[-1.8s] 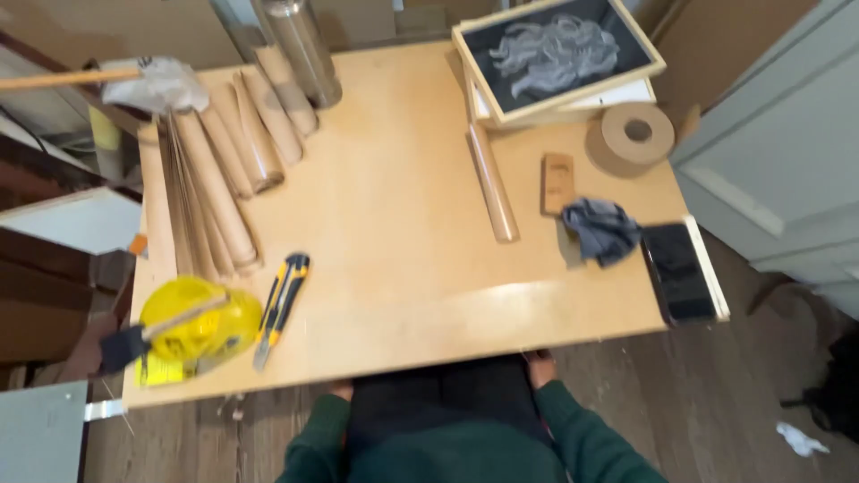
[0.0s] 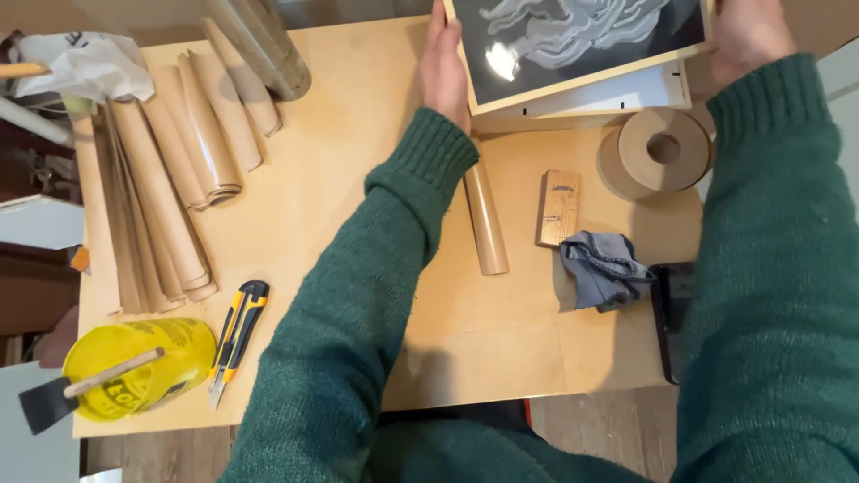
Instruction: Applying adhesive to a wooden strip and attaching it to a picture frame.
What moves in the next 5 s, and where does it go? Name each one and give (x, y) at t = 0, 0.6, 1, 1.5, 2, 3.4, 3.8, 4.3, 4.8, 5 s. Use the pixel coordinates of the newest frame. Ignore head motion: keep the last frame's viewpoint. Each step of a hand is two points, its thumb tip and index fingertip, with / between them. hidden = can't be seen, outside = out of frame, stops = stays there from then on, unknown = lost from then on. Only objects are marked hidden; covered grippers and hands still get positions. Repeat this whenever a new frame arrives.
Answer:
wooden picture frame: (580, 24) (568, 100) (478, 167) (414, 230) (412, 231) (419, 268) (427, 281) stops
left hand: (452, 25)/outside (517, 202)/(442, 117) (297, 219)/(305, 226) (257, 343)/(263, 303) (284, 349)/(281, 293) (339, 326)/(323, 292) (339, 380)/(314, 348) (374, 462)/(365, 440) (418, 472)/(411, 449) (436, 455)/(426, 421)

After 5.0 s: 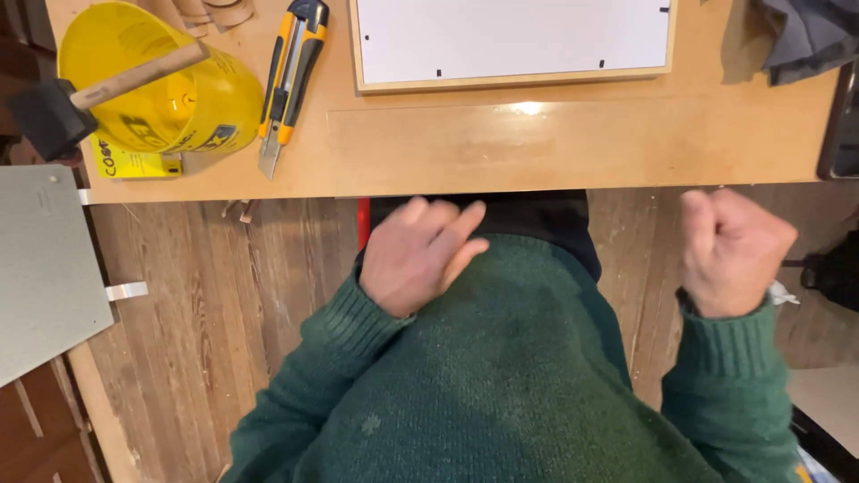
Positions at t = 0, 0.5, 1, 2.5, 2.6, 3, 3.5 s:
left hand: (480, 244)/(477, 205) (489, 117)/(489, 107) (496, 118)/(491, 114) (436, 210)/(425, 219) (436, 210)/(424, 221) (435, 202)/(424, 222) (430, 209)/(429, 201)
right hand: (702, 192)/(708, 236) (643, 221)/(667, 248) (677, 220)/(681, 244) unknown

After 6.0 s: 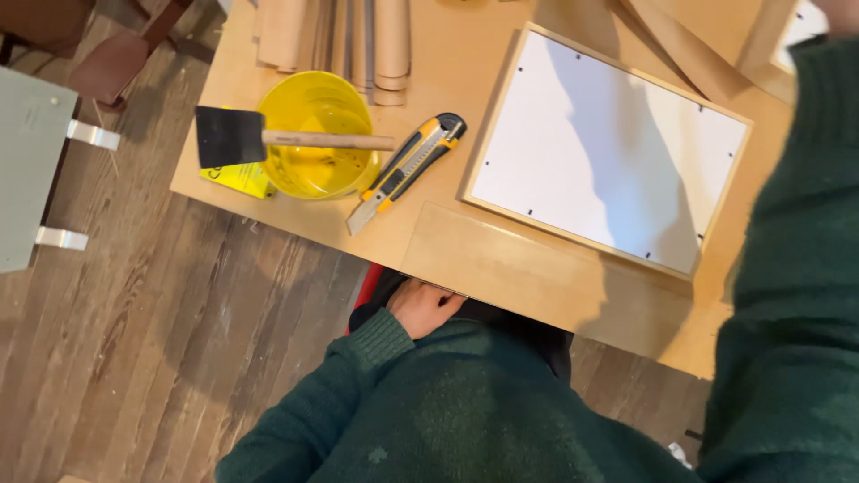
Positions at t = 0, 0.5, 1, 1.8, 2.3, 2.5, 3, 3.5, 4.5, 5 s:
brown paper tape strip: (392, 38) (392, 38) (392, 38) (392, 38) (381, 49) (381, 44) (399, 47) (664, 148) (512, 337) (573, 354)
left hand: (462, 297)/(463, 287) (467, 294)/(453, 298) (469, 297)/(465, 292) (471, 297)/(458, 306) (472, 298)/(458, 307) (471, 298)/(456, 309) (472, 298)/(459, 307) (506, 342)/(516, 323) (533, 346)/(552, 318) (489, 322)/(496, 312)

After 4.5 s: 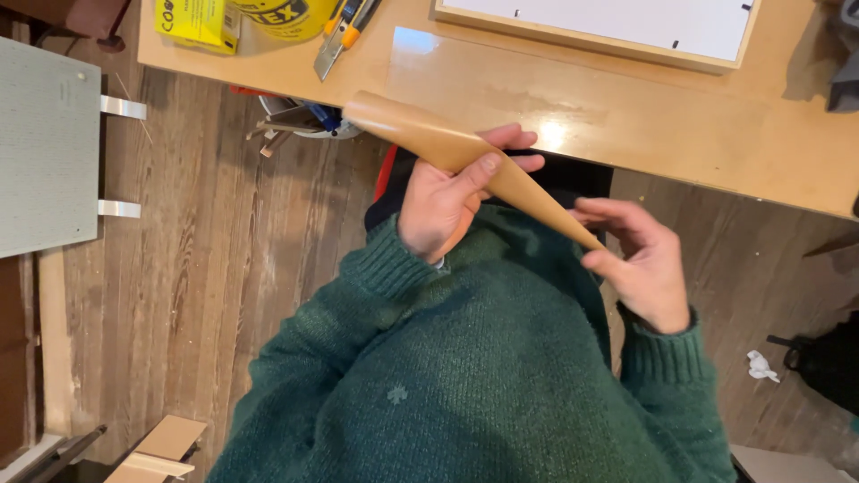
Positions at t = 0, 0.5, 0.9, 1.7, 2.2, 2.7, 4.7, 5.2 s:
brown paper tape strip: (470, 161) (546, 175) (560, 119) (554, 109) (554, 107) (552, 107) (497, 83) (497, 79)
left hand: (490, 160)/(513, 128) (436, 143)/(442, 127) (437, 78)/(426, 76) (447, 58)/(431, 59) (439, 71)/(439, 64) (434, 95)/(437, 91) (442, 124)/(442, 109) (438, 122)/(439, 100)
right hand: (589, 247)/(592, 205) (652, 204)/(669, 193) (679, 131)/(718, 109) (673, 128)/(716, 105) (674, 134)/(709, 112) (678, 132)/(718, 111) unknown

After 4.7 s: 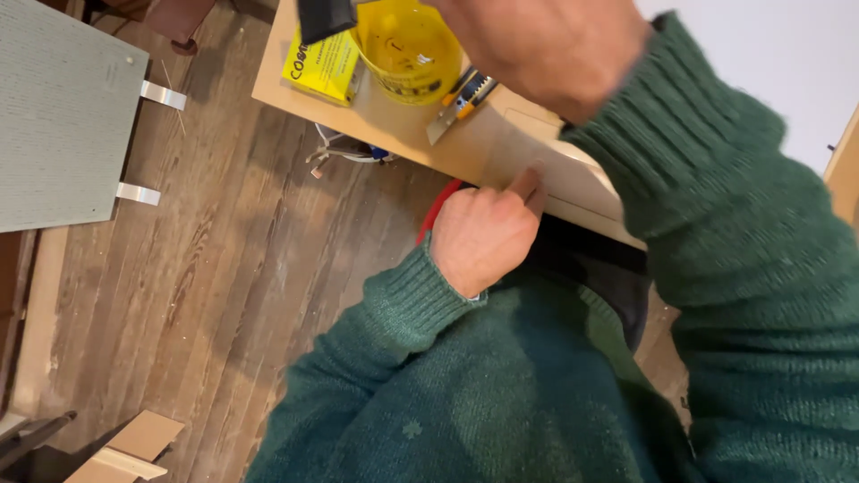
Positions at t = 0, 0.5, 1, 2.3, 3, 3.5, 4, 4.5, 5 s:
brown paper tape strip: (577, 181) (582, 182) (605, 186) (631, 207) stops
black foam brush with wooden handle: hidden hidden hidden (658, 203) (676, 225) (752, 245) outside outside (751, 238)
left hand: (522, 214)/(523, 198) (521, 214)/(523, 192) (519, 207)/(523, 192) (512, 219)/(541, 192) (530, 280)/(532, 273) (527, 251)/(507, 257) (526, 245)/(506, 256) stops

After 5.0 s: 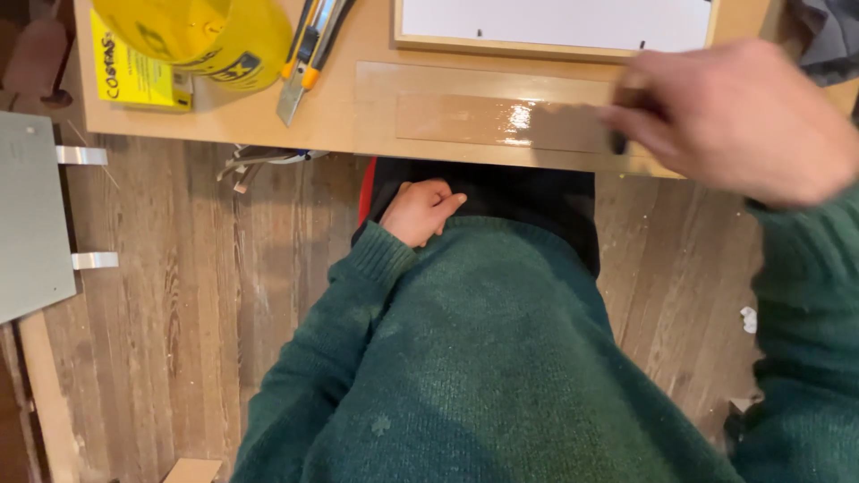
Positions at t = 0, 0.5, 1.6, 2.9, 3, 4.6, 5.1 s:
black foam brush with wooden handle: (624, 114) (377, 106) (307, 93) (624, 98) (663, 108) hidden hidden
right hand: (613, 111)/(625, 94) (367, 120)/(395, 92) (304, 116)/(319, 82) (671, 82)/(662, 86) (704, 88)/(695, 93) (550, 9)/(541, 4) unknown

